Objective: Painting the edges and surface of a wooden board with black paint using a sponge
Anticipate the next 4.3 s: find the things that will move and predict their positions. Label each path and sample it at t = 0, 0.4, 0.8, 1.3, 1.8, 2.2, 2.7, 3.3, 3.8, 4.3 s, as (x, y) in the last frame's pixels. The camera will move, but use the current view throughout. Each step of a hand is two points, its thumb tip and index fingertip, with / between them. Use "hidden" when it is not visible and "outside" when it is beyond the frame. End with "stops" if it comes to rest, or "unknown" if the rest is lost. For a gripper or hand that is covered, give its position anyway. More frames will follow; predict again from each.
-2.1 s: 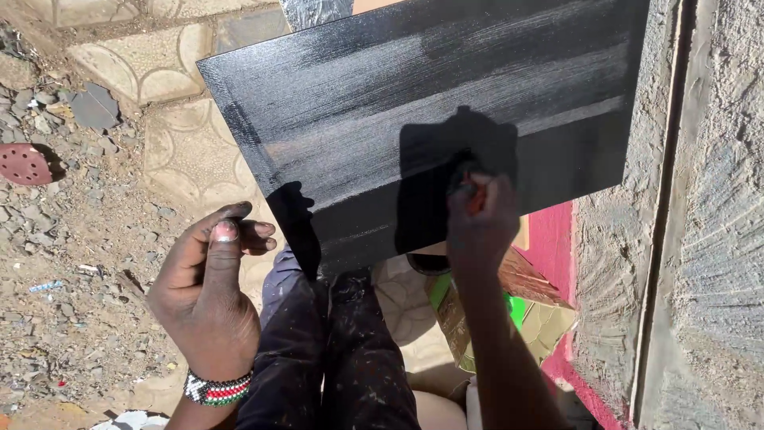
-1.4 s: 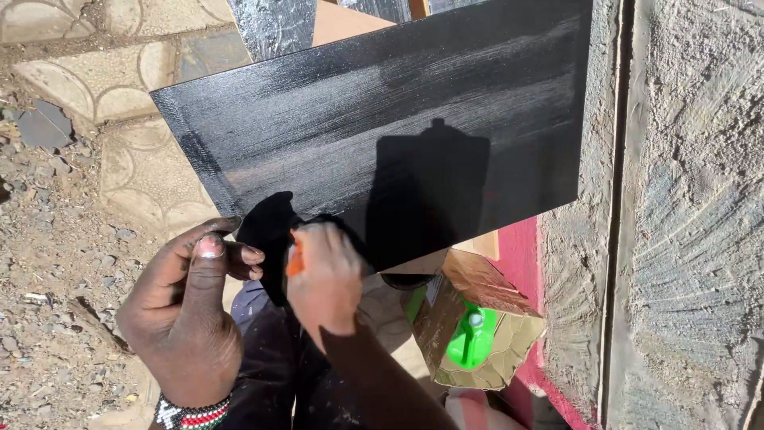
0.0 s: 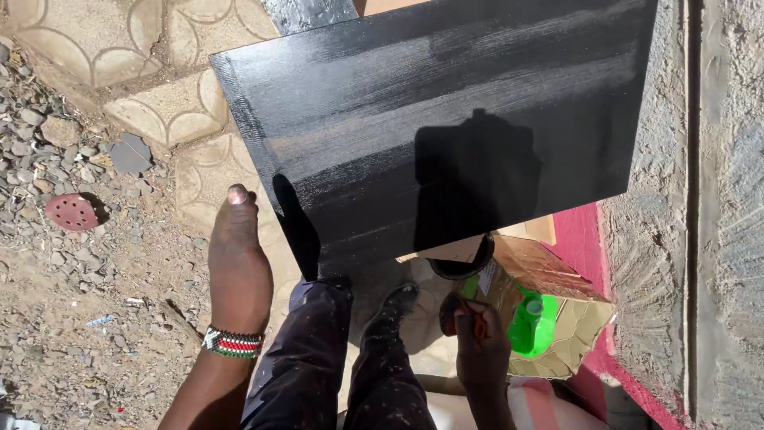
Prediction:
paint-soaked sponge with orange grip: (462, 317) (461, 250) (446, 234) (458, 255) (462, 261) (496, 271) (519, 134) (402, 164) (260, 209) (557, 105)
left hand: (238, 201)/(247, 184) (449, 307)/(451, 301) (444, 292)/(440, 285) (436, 276)/(434, 295) (430, 275)/(425, 296) (447, 286)/(449, 307) (340, 232)/(351, 252) (247, 139)/(255, 125) (206, 100)/(219, 93) (177, 81)/(194, 83)
right hand: (463, 311)/(464, 303) (455, 257)/(456, 248) (447, 233)/(447, 237) (461, 252)/(461, 247) (458, 245)/(458, 253) (501, 271)/(495, 259) (519, 139)/(522, 126) (416, 168)/(418, 158) (293, 197)/(294, 198) (548, 110)/(552, 103)

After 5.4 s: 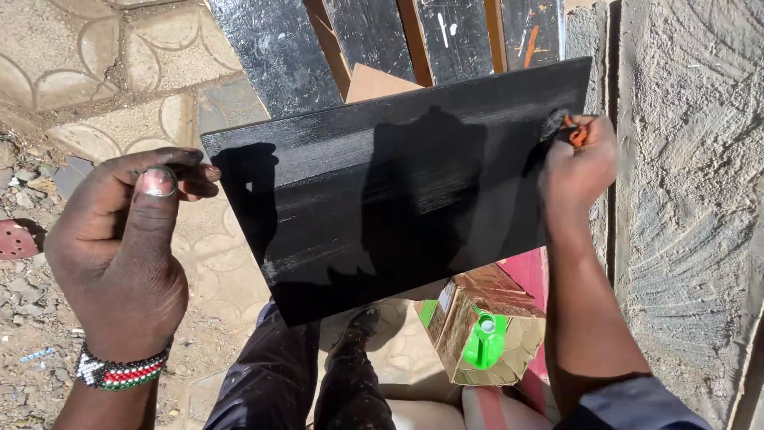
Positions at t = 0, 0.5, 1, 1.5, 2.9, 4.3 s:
paint-soaked sponge with orange grip: (563, 129) (470, 235) (419, 293) (412, 255) (495, 294) (269, 191)
left hand: (155, 167)/(186, 160) (139, 301)/(180, 280) (392, 315)/(401, 322) (400, 307)/(400, 304) (386, 317)/(387, 342) (92, 111)/(112, 92)
right hand: (554, 141)/(554, 129) (148, 310)/(155, 286) (414, 293)/(421, 282) (413, 254)/(415, 254) (510, 289)/(489, 271) (289, 195)/(294, 191)

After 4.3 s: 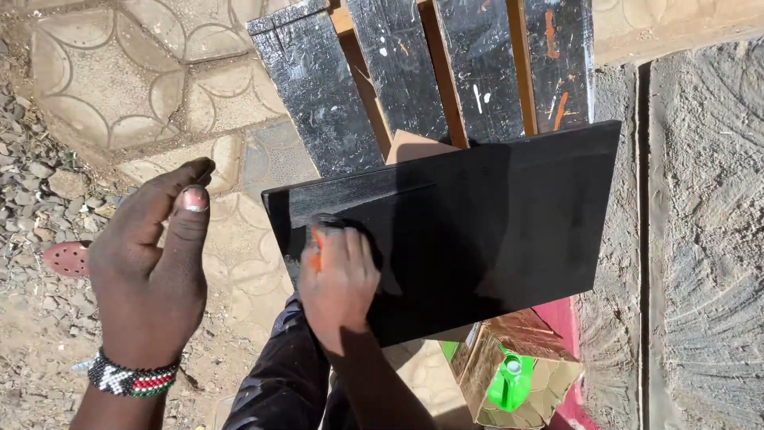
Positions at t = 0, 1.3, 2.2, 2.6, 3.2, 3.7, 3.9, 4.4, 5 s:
black painted wooden board: (454, 235) (454, 235) (454, 235) (454, 235) (454, 235) (454, 235) (454, 235) (437, 234) (420, 213)
paint-soaked sponge with orange grip: (320, 236) (331, 208) (383, 197) (318, 298) (317, 290) (455, 331) (415, 362) (520, 342) (501, 327)
left hand: (196, 188)/(207, 165) (152, 155)/(211, 136) (54, 251)/(141, 211) (3, 316)/(114, 264) (37, 331)/(144, 275) (210, 338)/(242, 330) (251, 357)/(271, 332) (356, 202)/(347, 197) (413, 144)/(383, 155)
right hand: (338, 240)/(343, 237) (344, 217)/(345, 208) (381, 195)/(389, 193) (315, 292)/(323, 277) (325, 288)/(323, 279) (456, 333)/(462, 324) (423, 369)/(430, 351) (514, 340)/(500, 328) (499, 325)/(477, 311)

